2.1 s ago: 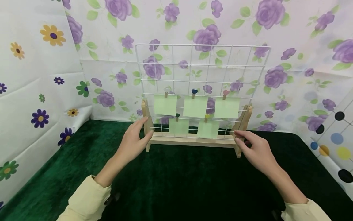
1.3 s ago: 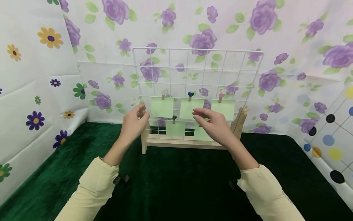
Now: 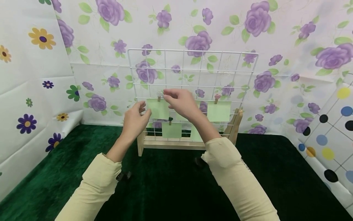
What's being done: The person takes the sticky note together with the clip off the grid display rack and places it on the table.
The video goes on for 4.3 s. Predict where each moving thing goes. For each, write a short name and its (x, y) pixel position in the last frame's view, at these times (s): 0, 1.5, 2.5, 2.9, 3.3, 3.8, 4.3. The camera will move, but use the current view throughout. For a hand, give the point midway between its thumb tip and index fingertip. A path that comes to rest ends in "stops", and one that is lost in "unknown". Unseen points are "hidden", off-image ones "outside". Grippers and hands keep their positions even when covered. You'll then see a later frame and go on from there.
light green sticky note: (158, 109) (158, 109) (158, 110) (158, 110) (158, 114) (157, 117) (157, 120)
white heart clothespin: (159, 96) (159, 97) (159, 97) (159, 97) (159, 97) (161, 95) (168, 105)
left hand: (146, 105) (147, 105) (147, 105) (148, 106) (148, 109) (146, 113) (146, 116)
right hand: (162, 94) (156, 93) (155, 94) (156, 94) (156, 91) (158, 91) (165, 103)

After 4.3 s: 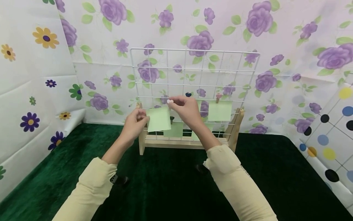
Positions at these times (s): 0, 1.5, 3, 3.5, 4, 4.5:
light green sticky note: (159, 119) (142, 151) (118, 164) (116, 164) stops
white heart clothespin: (169, 104) (207, 146) (250, 164) (252, 168) stops
left hand: (147, 115) (131, 142) (108, 153) (107, 154) (105, 155) (103, 154)
right hand: (167, 102) (203, 143) (244, 158) (246, 162) stops

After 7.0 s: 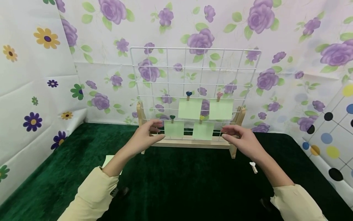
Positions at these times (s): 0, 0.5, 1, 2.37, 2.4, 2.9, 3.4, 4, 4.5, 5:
left hand: (162, 127) (171, 116) (174, 109) (180, 100) (180, 100) (180, 100) (178, 98) (179, 103) stops
right hand: (218, 130) (207, 117) (200, 106) (188, 94) stops

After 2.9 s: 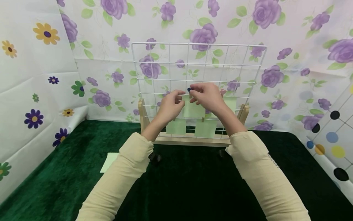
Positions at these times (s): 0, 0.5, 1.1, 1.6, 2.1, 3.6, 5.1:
light green sticky note: (194, 107) (194, 108) (193, 107) (194, 107) (193, 110) (171, 130) (142, 157)
blue heart clothespin: (190, 92) (190, 91) (190, 93) (190, 93) (191, 92) (203, 117) (246, 150)
left hand: (182, 97) (180, 96) (181, 101) (181, 101) (181, 103) (161, 121) (136, 145)
right hand: (187, 90) (186, 90) (186, 91) (187, 92) (188, 90) (201, 113) (239, 143)

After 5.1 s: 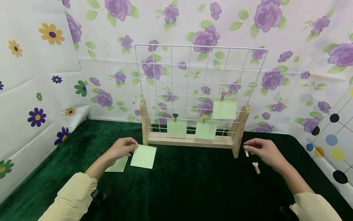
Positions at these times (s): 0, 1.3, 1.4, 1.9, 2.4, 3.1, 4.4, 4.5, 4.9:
light green sticky note: (143, 157) (143, 162) (144, 162) (142, 166) stops
blue heart clothespin: (246, 151) (265, 167) stops
left hand: (137, 144) (131, 153) (131, 153) (131, 152) (129, 149) (133, 141) (191, 121) (195, 119) (207, 110)
right hand: (240, 144) (257, 160) (257, 161) (257, 161) (258, 159) (260, 142) (238, 106) (237, 101) (230, 95)

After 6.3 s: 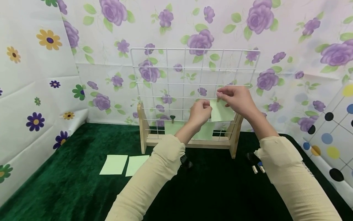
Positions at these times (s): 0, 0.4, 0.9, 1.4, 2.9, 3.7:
light green sticky note: (222, 110) (221, 110) (221, 110) (221, 110) (212, 120) (186, 138)
pink heart clothespin: (219, 96) (219, 97) (219, 97) (219, 95) (223, 102) (234, 116)
left hand: (208, 106) (208, 107) (208, 106) (208, 108) (202, 112) (177, 128)
right hand: (214, 94) (214, 95) (216, 95) (217, 92) (220, 96) (228, 114)

